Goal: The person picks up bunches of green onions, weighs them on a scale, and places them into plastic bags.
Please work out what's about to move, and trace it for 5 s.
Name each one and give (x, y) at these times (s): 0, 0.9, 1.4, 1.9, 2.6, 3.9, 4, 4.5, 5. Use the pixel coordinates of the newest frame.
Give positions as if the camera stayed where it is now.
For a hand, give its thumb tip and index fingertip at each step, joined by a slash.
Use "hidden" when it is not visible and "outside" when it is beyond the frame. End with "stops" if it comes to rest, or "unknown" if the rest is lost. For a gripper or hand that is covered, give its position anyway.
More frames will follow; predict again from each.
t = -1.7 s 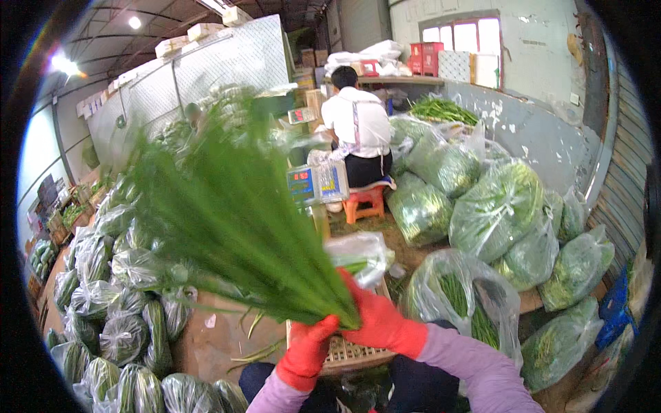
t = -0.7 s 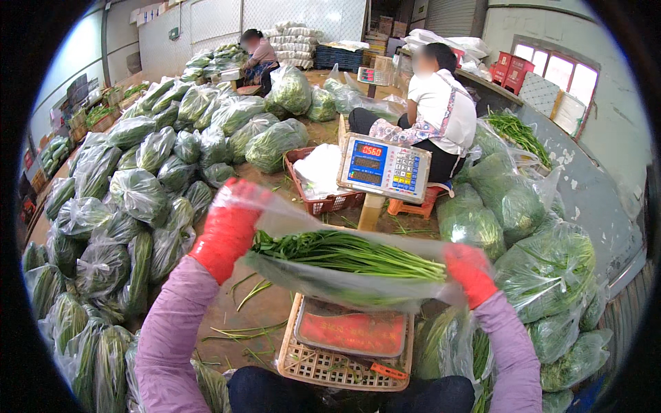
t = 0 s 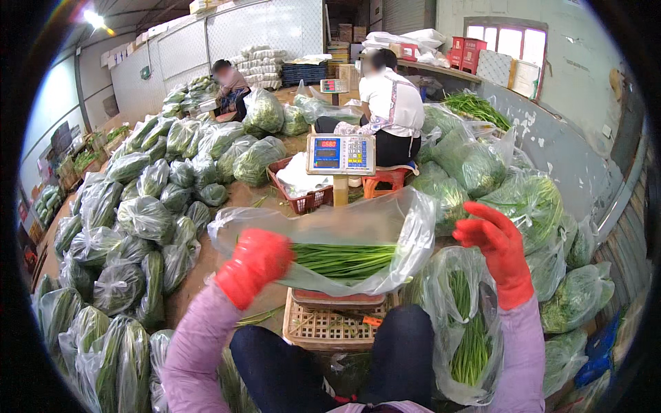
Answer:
large open bag of green onions: (460, 320) (449, 327) (452, 325) (453, 320) (453, 320) (456, 319) (458, 321) (464, 322) (461, 290)
bunch of green onions: hidden hidden (467, 339) (486, 330) (465, 329) (516, 325) (531, 329) (594, 295) (177, 274)
left hand: (289, 263)/(281, 261) (417, 392)/(413, 389) (420, 392)/(417, 389) (457, 385)/(462, 372) (449, 405)/(462, 382) (442, 384)/(454, 372) (439, 386)/(453, 370) (453, 396)/(469, 388) (316, 282)/(321, 260)
right hand: (489, 223)/(472, 210) (448, 376)/(476, 362) (454, 381)/(473, 370) (478, 353)/(476, 354) (447, 372)/(461, 359) (510, 384)/(506, 375) (525, 385)/(520, 377) (569, 385)/(565, 360) (272, 300)/(261, 254)

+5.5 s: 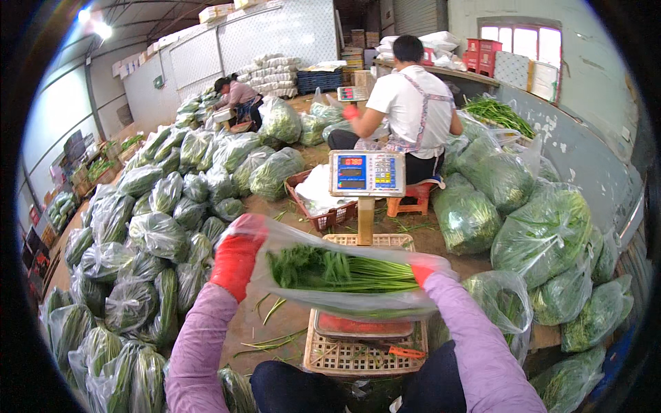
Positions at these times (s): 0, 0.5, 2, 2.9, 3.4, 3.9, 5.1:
clear plastic bag: (341, 274) (355, 265) (361, 291) (354, 272) (354, 272) (354, 272) (368, 277)
bunch of green onions: (346, 272) (359, 264) (351, 298) (349, 289) (349, 289) (349, 289) hidden
small bunch of green onions: hidden hidden hidden (547, 167) (568, 347) (513, 377) hidden
left hand: (271, 236)/(270, 221) (333, 326)/(357, 308) (249, 285)/(271, 286) (207, 283)/(197, 267) (196, 278)/(200, 262) (210, 281)/(208, 261) (375, 317)/(376, 305)
right hand: (416, 258)/(417, 253) (433, 292)/(429, 280) (423, 262)/(424, 254) (559, 251)/(537, 239) (537, 382)/(533, 380) (492, 398)/(501, 399) (365, 270)/(343, 274)

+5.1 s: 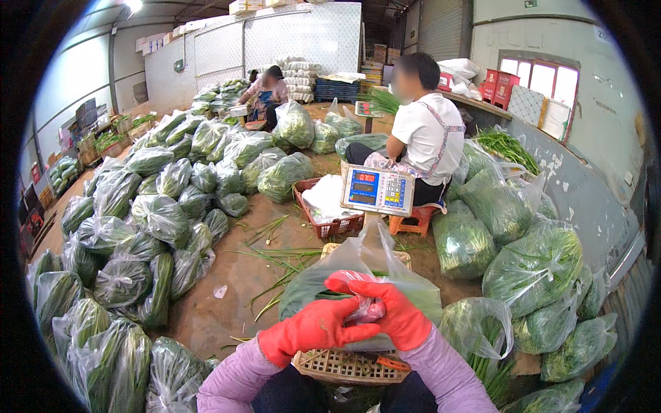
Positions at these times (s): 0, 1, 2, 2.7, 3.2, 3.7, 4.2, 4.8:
clear plastic bag: (362, 289) (360, 308) (341, 315) (364, 316) (381, 343) (73, 185) hidden hidden
bunch of green onions: hidden (375, 318) (331, 330) (370, 323) (382, 361) (71, 189) hidden hidden
left hand: (371, 324)/(371, 314) (328, 286)/(351, 275) (390, 327)/(390, 310) (351, 316)/(341, 274) (363, 298)/(358, 291) (119, 243)/(108, 242) (358, 332)/(354, 312) (340, 342)/(342, 329)
right hand: (365, 282)/(342, 283) (396, 285)/(388, 278) (392, 300)/(380, 284) (446, 309)/(444, 302) (465, 306)/(462, 300) (440, 305)/(439, 298) (527, 376)/(520, 377) outside

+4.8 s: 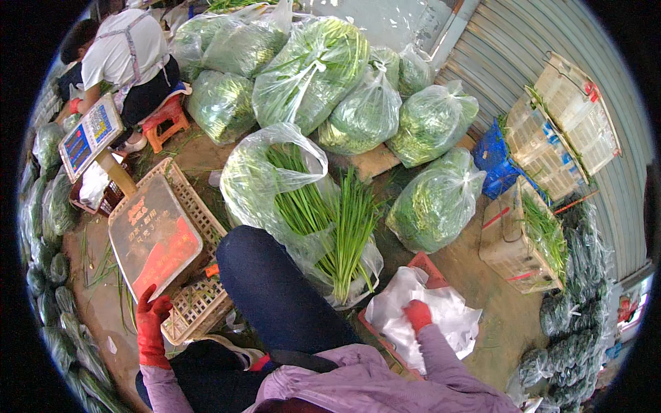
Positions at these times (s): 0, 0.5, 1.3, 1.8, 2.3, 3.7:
clear plastic bag: (426, 315) (307, 246) (207, 302) (174, 346) (157, 357) (118, 300)
left hand: (159, 300)/(153, 286) (274, 326)/(229, 261) (116, 313)/(121, 307) (100, 368)/(103, 348) (115, 363)/(103, 358) (95, 324)/(49, 307)
right hand: (402, 305)/(413, 301) (281, 304)/(263, 268) (374, 299)/(377, 303) (218, 267)/(195, 293) (198, 299)/(204, 304) (147, 175)/(152, 178)

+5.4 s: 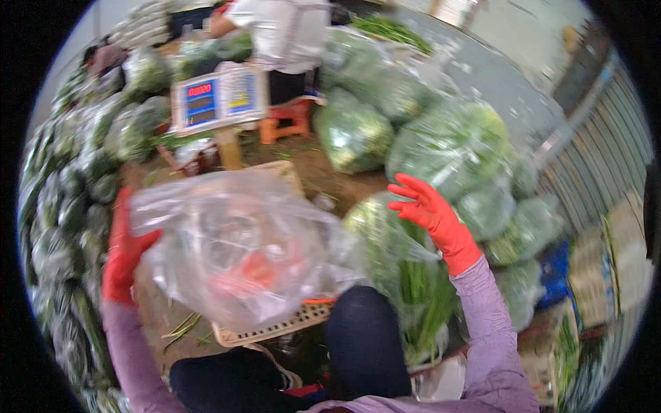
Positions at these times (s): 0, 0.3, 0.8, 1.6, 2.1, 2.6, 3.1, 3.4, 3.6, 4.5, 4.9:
clear plastic bag: (243, 248) (225, 236) (190, 223) (262, 231) (262, 243) (258, 250) (268, 245) stops
large open bag of green onions: (403, 263) (403, 263) (403, 263) (403, 263) (403, 263) (403, 263) (403, 263) (403, 263) (419, 277) (411, 278) (403, 280)
small bunch of green onions: (436, 310) (436, 310) (436, 310) (436, 310) (440, 307) (443, 305) (446, 302) (449, 304) (476, 314) (431, 291) (485, 277)
left hand: (154, 232)/(127, 190) (140, 232)/(116, 192) (230, 259)/(189, 208) (365, 228)/(342, 177) (238, 232)/(229, 208) (236, 242)/(231, 220) (361, 254)/(371, 250) (405, 334)/(408, 314) (415, 325)/(430, 294) (384, 364)/(384, 348) (387, 369)/(383, 365)
right hand: (411, 211)/(405, 182) (434, 318)/(442, 313) (423, 312)/(441, 296) (433, 315)/(443, 301) (300, 290)/(279, 274) (305, 218)/(302, 197) (413, 341)/(445, 329) (433, 353)/(435, 342) (465, 356)/(468, 337) (404, 331)/(432, 311) (471, 311)/(473, 296)

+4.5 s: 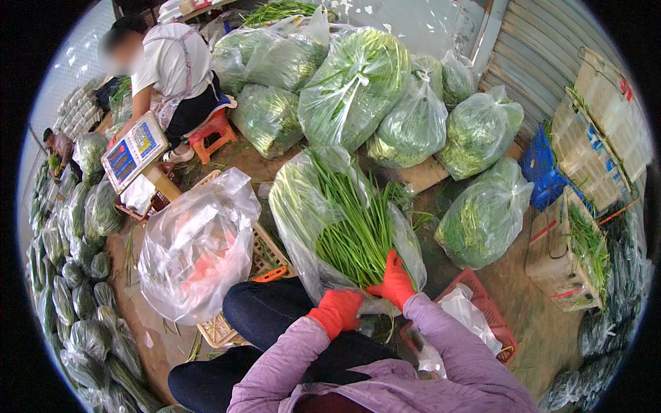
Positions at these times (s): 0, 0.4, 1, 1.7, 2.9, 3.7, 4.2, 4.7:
large open bag of green onions: (343, 227) (338, 232) (335, 239) (350, 234) (338, 237) (344, 236) (339, 232) (323, 223)
small bunch of green onions: (377, 232) (397, 193) hidden hidden hidden hidden hidden hidden
bunch of green onions: hidden hidden (358, 246) (369, 231) (328, 230) (379, 203) (358, 211) (378, 213)
left hand: (359, 324)/(354, 307) (368, 328)/(363, 325) (365, 337)/(361, 336) (377, 336)/(406, 324) (348, 266)/(343, 262) (370, 331)/(353, 323) (377, 323)/(362, 326) (344, 254)/(368, 260)
right hand: (373, 283)/(395, 252) (410, 237)/(412, 220) (400, 284)/(414, 272) (390, 273)/(396, 269) (357, 277)/(360, 266) (380, 239)/(391, 217) (378, 251)/(384, 228) (374, 206)/(361, 215)

